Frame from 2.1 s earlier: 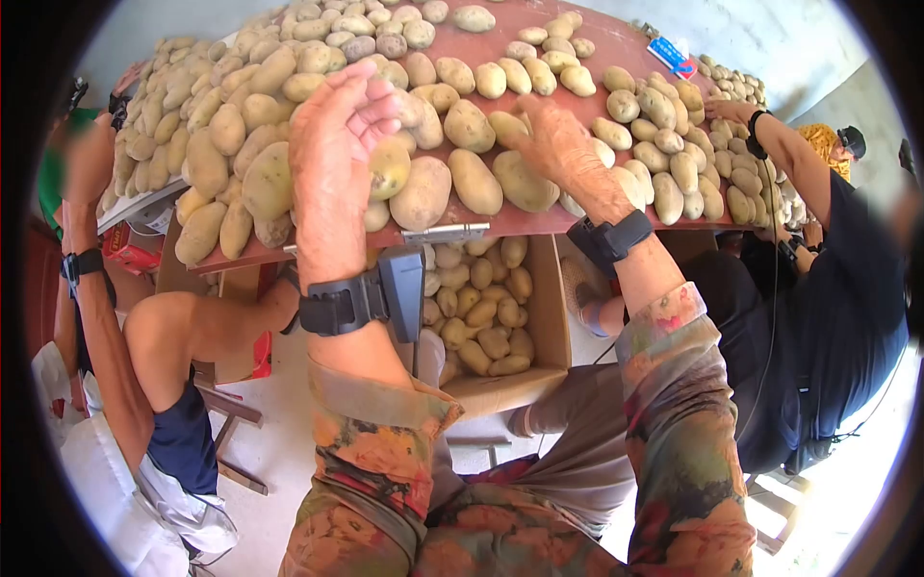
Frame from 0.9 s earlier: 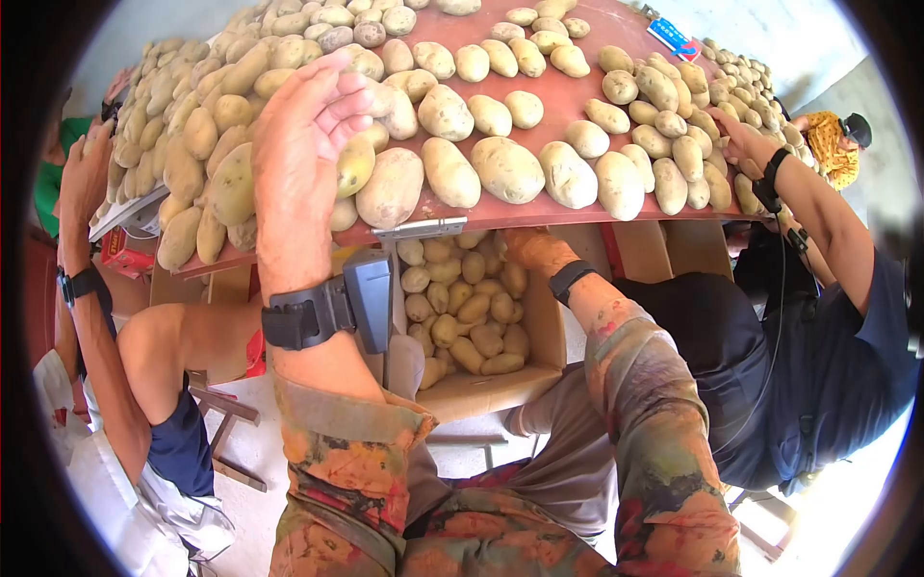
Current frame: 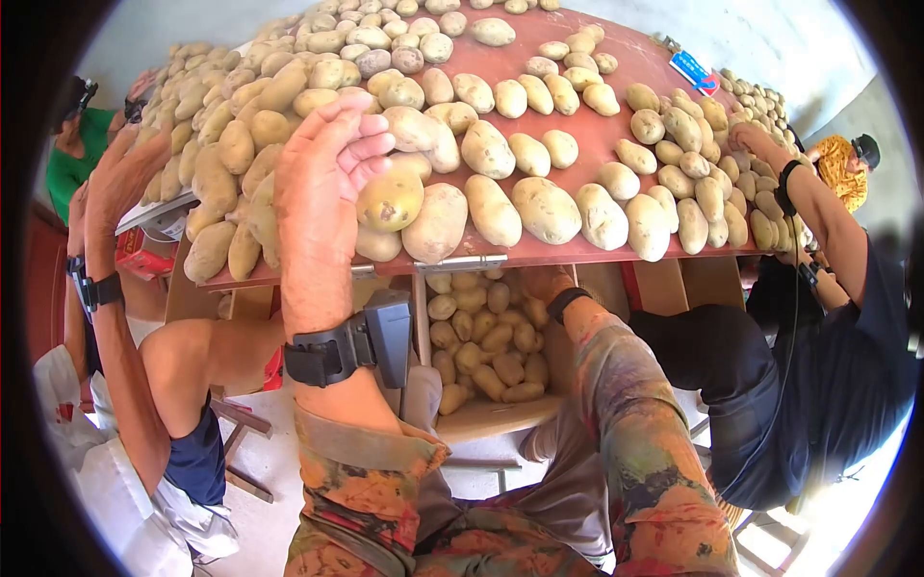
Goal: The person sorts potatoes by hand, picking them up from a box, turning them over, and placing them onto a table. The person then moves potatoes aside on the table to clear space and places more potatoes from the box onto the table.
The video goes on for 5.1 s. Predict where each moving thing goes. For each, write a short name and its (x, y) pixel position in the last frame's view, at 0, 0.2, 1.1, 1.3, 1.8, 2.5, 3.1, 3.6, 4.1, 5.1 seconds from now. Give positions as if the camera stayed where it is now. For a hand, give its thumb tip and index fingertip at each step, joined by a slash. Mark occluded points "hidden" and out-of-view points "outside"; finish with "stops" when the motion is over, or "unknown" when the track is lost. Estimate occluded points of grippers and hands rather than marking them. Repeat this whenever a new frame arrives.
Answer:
large pale oval potato: hidden hidden hidden hidden (537, 332) (536, 119) (432, 92) stops
left hand: (350, 114)/(361, 99) (351, 115)/(363, 100) (353, 113)/(365, 102) (350, 112)/(361, 101) (347, 112)/(359, 99) (304, 115)/(317, 100) (289, 115)/(300, 98) (306, 117)/(318, 98) (313, 117)/(323, 99) (282, 128)/(291, 109)
right hand: (529, 275)/(527, 260) (530, 280)/(529, 266) (516, 324)/(517, 315) (507, 342)/(507, 324) (545, 319)/(515, 303) (542, 122)/(534, 110) (453, 128)/(458, 89) (475, 318)/(466, 299) (528, 326)/(534, 310) (503, 270)/(507, 258)

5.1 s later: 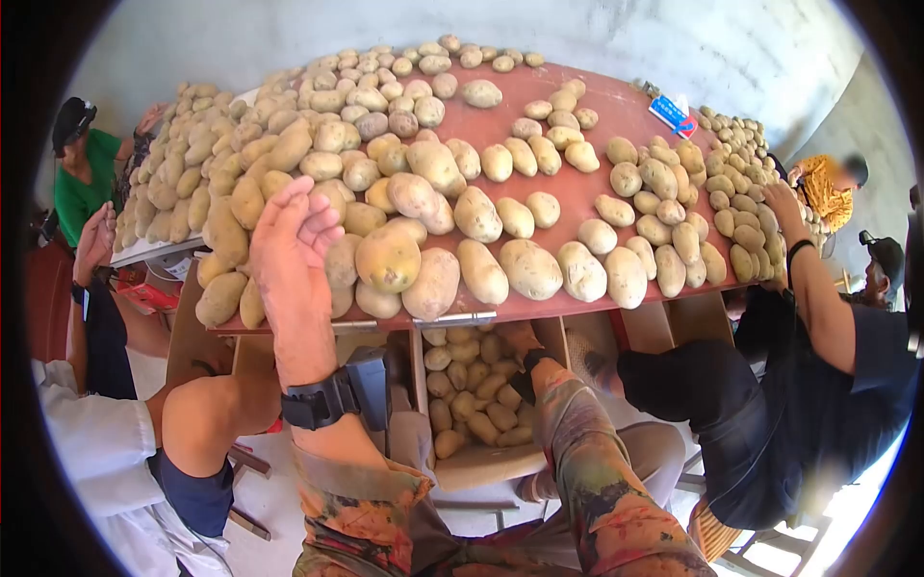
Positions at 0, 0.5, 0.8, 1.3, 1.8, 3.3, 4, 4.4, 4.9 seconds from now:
large tan oblong potato: hidden hidden hidden hidden (507, 391) (370, 188) stops
left hand: (298, 198)/(304, 180) (262, 206)/(264, 190) (257, 213)/(256, 197) (268, 211)/(267, 194) (279, 207)/(280, 189) (334, 187)/(343, 174) (469, 220)/(494, 201) (567, 371)/(568, 373) (523, 388)/(526, 365)
right hand: (494, 323)/(498, 311) (496, 331)/(496, 319) (493, 332)/(493, 319) (499, 349)/(500, 329) (510, 409)/(504, 377) (413, 224)/(408, 205) (575, 317)/(565, 314) (585, 303)/(575, 299) (610, 314)/(604, 313)

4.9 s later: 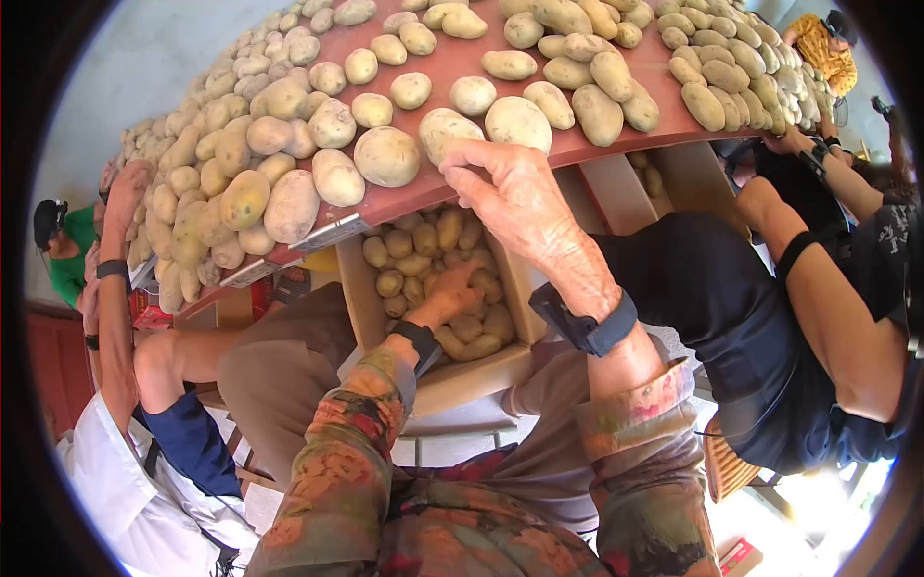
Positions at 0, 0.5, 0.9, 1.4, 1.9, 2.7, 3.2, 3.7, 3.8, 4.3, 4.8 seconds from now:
small pale oblong potato: hidden hidden hidden (478, 297) (363, 227) (376, 79) (372, 82) stops
left hand: (477, 292)/(477, 266) (480, 309)/(488, 279) (484, 312)/(495, 281) (481, 305)/(478, 284) (341, 227)/(352, 194) (349, 80)/(354, 55) (394, 133)/(400, 120) (438, 289)/(437, 276) (444, 292)/(443, 277) (479, 311)/(480, 277) (478, 320)/(472, 302)
right hand: (456, 176)/(455, 178) (466, 211)/(470, 207) (451, 219)/(454, 214) (451, 228)/(456, 219) (455, 259)/(462, 241) (467, 251)/(465, 252) (469, 250)/(471, 233) (479, 236)/(472, 230) (478, 235)/(471, 229) (460, 248)/(464, 236) (452, 254)/(455, 239)

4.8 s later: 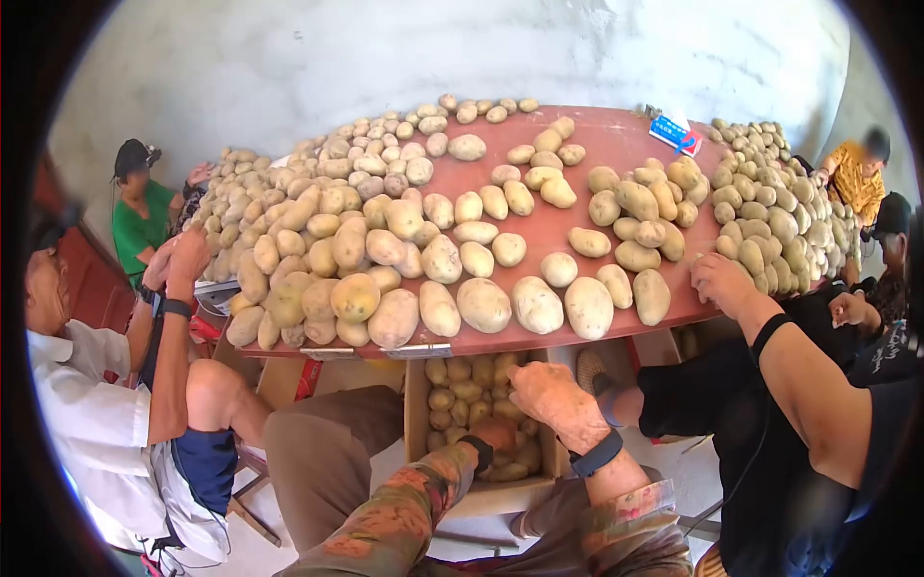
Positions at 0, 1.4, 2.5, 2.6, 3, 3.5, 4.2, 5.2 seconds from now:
pale round potato: hidden (440, 289) (373, 244) (380, 252) (404, 278) (413, 294) stops
left hand: (512, 448)/(509, 432) (453, 323)/(426, 279) (376, 274)/(354, 238) (380, 278)/(360, 240) (398, 302)/(391, 259) (421, 320)/(410, 280) (400, 341)/(380, 301) (467, 430)/(463, 425)
right hand: (517, 393)/(522, 382) (520, 402)/(527, 390) (520, 396)/(521, 390) (522, 393)/(521, 390) (517, 399)/(523, 387) (517, 400)/(522, 387) (523, 398)/(524, 391) (543, 387)/(538, 383)

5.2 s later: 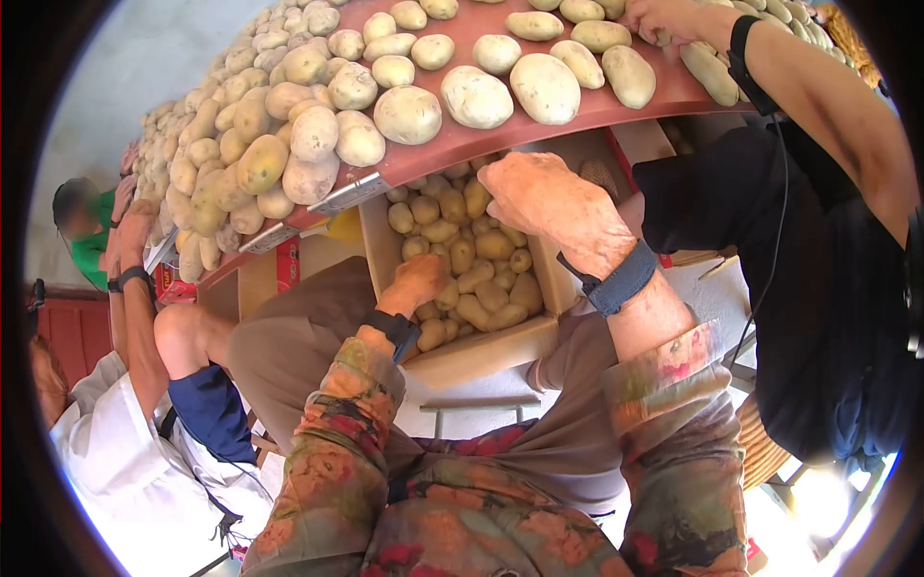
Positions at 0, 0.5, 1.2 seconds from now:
left hand: (445, 277)/(442, 273) (508, 317)/(507, 303) (509, 302)/(517, 284)
right hand: (508, 197)/(503, 195) (496, 208)/(496, 196) (487, 212)/(492, 191)

